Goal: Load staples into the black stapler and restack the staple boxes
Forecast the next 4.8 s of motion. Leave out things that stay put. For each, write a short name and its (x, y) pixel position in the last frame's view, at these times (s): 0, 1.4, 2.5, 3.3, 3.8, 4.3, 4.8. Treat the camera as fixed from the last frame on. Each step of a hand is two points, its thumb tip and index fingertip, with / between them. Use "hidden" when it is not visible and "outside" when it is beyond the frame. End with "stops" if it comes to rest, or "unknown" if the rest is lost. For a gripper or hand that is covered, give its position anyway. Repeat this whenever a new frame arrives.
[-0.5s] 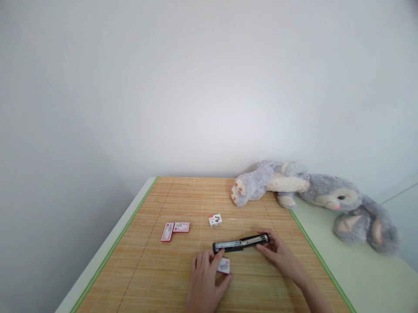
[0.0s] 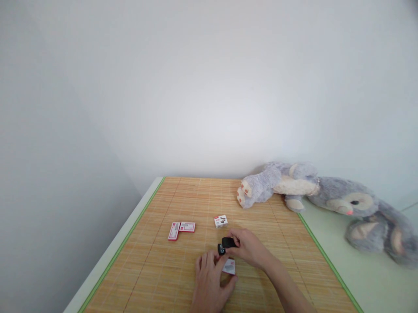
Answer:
black stapler: (228, 245) (235, 244) (235, 244) (232, 230) (234, 228) (213, 240) (225, 248)
grey-white staple box with red logo: (229, 266) (187, 253) (174, 246) (185, 262) (188, 257) (195, 262) (195, 256)
red-bordered staple box: (174, 230) (185, 245) (175, 235) (183, 250) hidden hidden hidden
red-bordered staple box: (187, 227) (187, 227) (187, 227) (187, 227) (199, 235) (196, 236) (191, 231)
small white box with stapler picture: (221, 221) (221, 221) (221, 221) (220, 222) (223, 230) (202, 244) (202, 239)
left hand: (234, 278)/(231, 255) (189, 264)/(190, 240) (174, 248)/(179, 221) (187, 260)/(186, 239) (189, 260)/(198, 238) (197, 260)/(197, 241) (198, 254)/(198, 236)
right hand: (228, 251)/(234, 248) (236, 250)/(235, 244) (236, 250)/(235, 244) (228, 232)/(224, 212) (230, 233)/(223, 225) (209, 245)/(200, 231) (225, 269)/(224, 244)

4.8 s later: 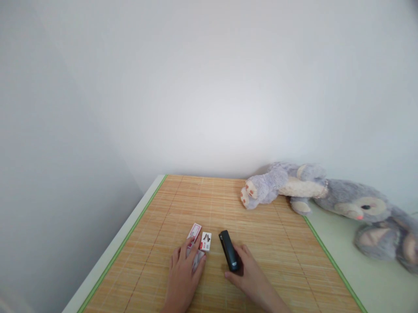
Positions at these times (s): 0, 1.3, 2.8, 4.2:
black stapler: (229, 250) (180, 245) (184, 243) (184, 243)
grey-white staple box with red logo: (198, 258) hidden (173, 249) (173, 249)
red-bordered staple box: (194, 232) (170, 226) stops
small white box with stapler picture: (206, 241) (177, 227) stops
left hand: (201, 256)/(201, 237) (171, 240)/(175, 225) (224, 262)/(225, 240) unknown
right hand: (229, 273)/(227, 246) (182, 269)/(184, 244) (233, 270)/(241, 247) unknown

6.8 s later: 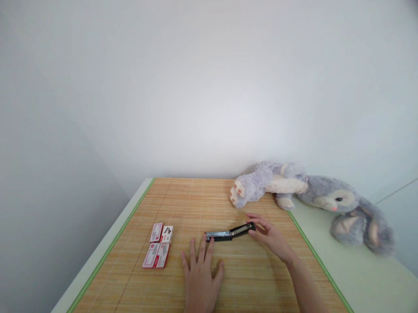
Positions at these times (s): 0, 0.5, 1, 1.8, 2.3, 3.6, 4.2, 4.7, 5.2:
black stapler: (230, 233) (231, 235) (231, 235) (231, 235) (231, 235) (230, 231) (234, 242) stops
grey-white staple box with red logo: (161, 255) (163, 255) (226, 265) (213, 263) (223, 262) (225, 266) stops
left hand: (217, 261)/(214, 239) (167, 264)/(166, 247) (224, 275)/(224, 243) (212, 273)/(212, 260) (212, 273)/(212, 260) (210, 237)/(207, 220) (220, 255)/(218, 243) stops
right hand: (251, 232)/(247, 223) (265, 258)/(260, 247) (238, 256)/(235, 269) (222, 265)/(219, 266) (232, 256)/(233, 259) (224, 244)/(223, 242) (224, 244)/(224, 246) (228, 245)/(227, 243) (251, 246)/(244, 230)

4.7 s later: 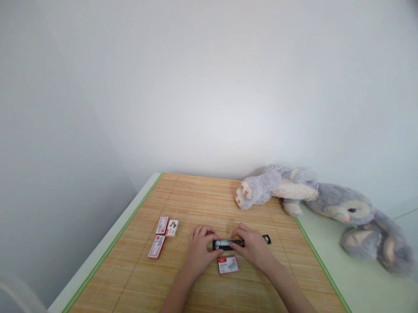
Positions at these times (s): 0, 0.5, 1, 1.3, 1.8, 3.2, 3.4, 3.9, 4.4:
black stapler: (238, 243) (239, 244) (231, 243) (222, 243) (234, 239) (234, 252) stops
red-bordered staple box: (157, 247) (157, 247) (157, 247) (157, 247) (157, 247) (164, 252) (203, 253) (225, 258) (225, 258)
left hand: (223, 253)/(222, 241) (222, 251)/(221, 241) (222, 252)/(222, 241) (223, 252)/(221, 242) (221, 284)/(241, 268) (170, 253)/(164, 238) (205, 257)/(201, 240) (225, 280)/(225, 245) (182, 238)/(181, 220)
right hand: (233, 245)/(231, 242) (256, 249)/(249, 232) (237, 243)/(241, 241) (225, 249)/(226, 246) (234, 242)/(239, 241) (235, 252)/(235, 258) stops

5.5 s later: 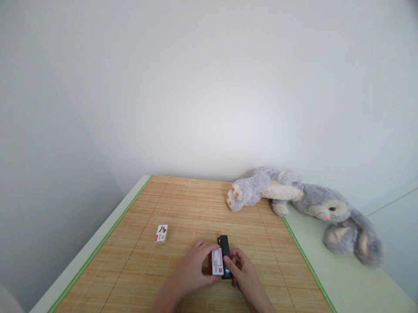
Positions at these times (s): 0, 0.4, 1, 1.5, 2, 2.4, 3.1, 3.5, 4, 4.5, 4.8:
black stapler: (225, 256) (226, 258) (227, 256) (236, 256) (278, 256) stops
grey-white staple box with red logo: (215, 267) (215, 267) hidden hidden hidden (264, 263) stops
red-bordered staple box: (217, 262) (218, 263) (217, 262) (227, 262) (272, 261) stops
small white box with stapler picture: (161, 233) (163, 234) (216, 240) (225, 241) (262, 241) stops
left hand: (219, 284)/(223, 250) (162, 227)/(160, 224) (213, 235)/(214, 236) (228, 251)/(221, 237) (264, 254)/(255, 233) (262, 275)/(262, 238) (199, 267)/(199, 243) (201, 274)/(199, 247) (203, 279)/(203, 251) (207, 280)/(203, 251) unknown
right hand: (227, 257)/(227, 260) (227, 289)/(233, 250) (221, 279)/(221, 250) (235, 279)/(231, 245) (279, 280)/(270, 253) (280, 279)/(271, 255) (252, 293)/(250, 266) (222, 281)/(227, 255) stops

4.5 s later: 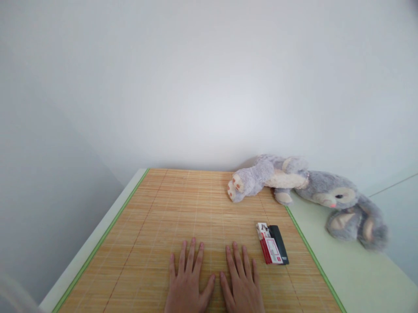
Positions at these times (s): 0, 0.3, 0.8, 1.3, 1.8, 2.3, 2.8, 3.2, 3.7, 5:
black stapler: (279, 244) (279, 244) (279, 244) (279, 244) (279, 244) (279, 244) (279, 244) (279, 244) (279, 244) (270, 244)
red-bordered staple box: (274, 250) (274, 250) (274, 250) (274, 250) (274, 250) (274, 250) (274, 250) (274, 250) (274, 250) (263, 249)

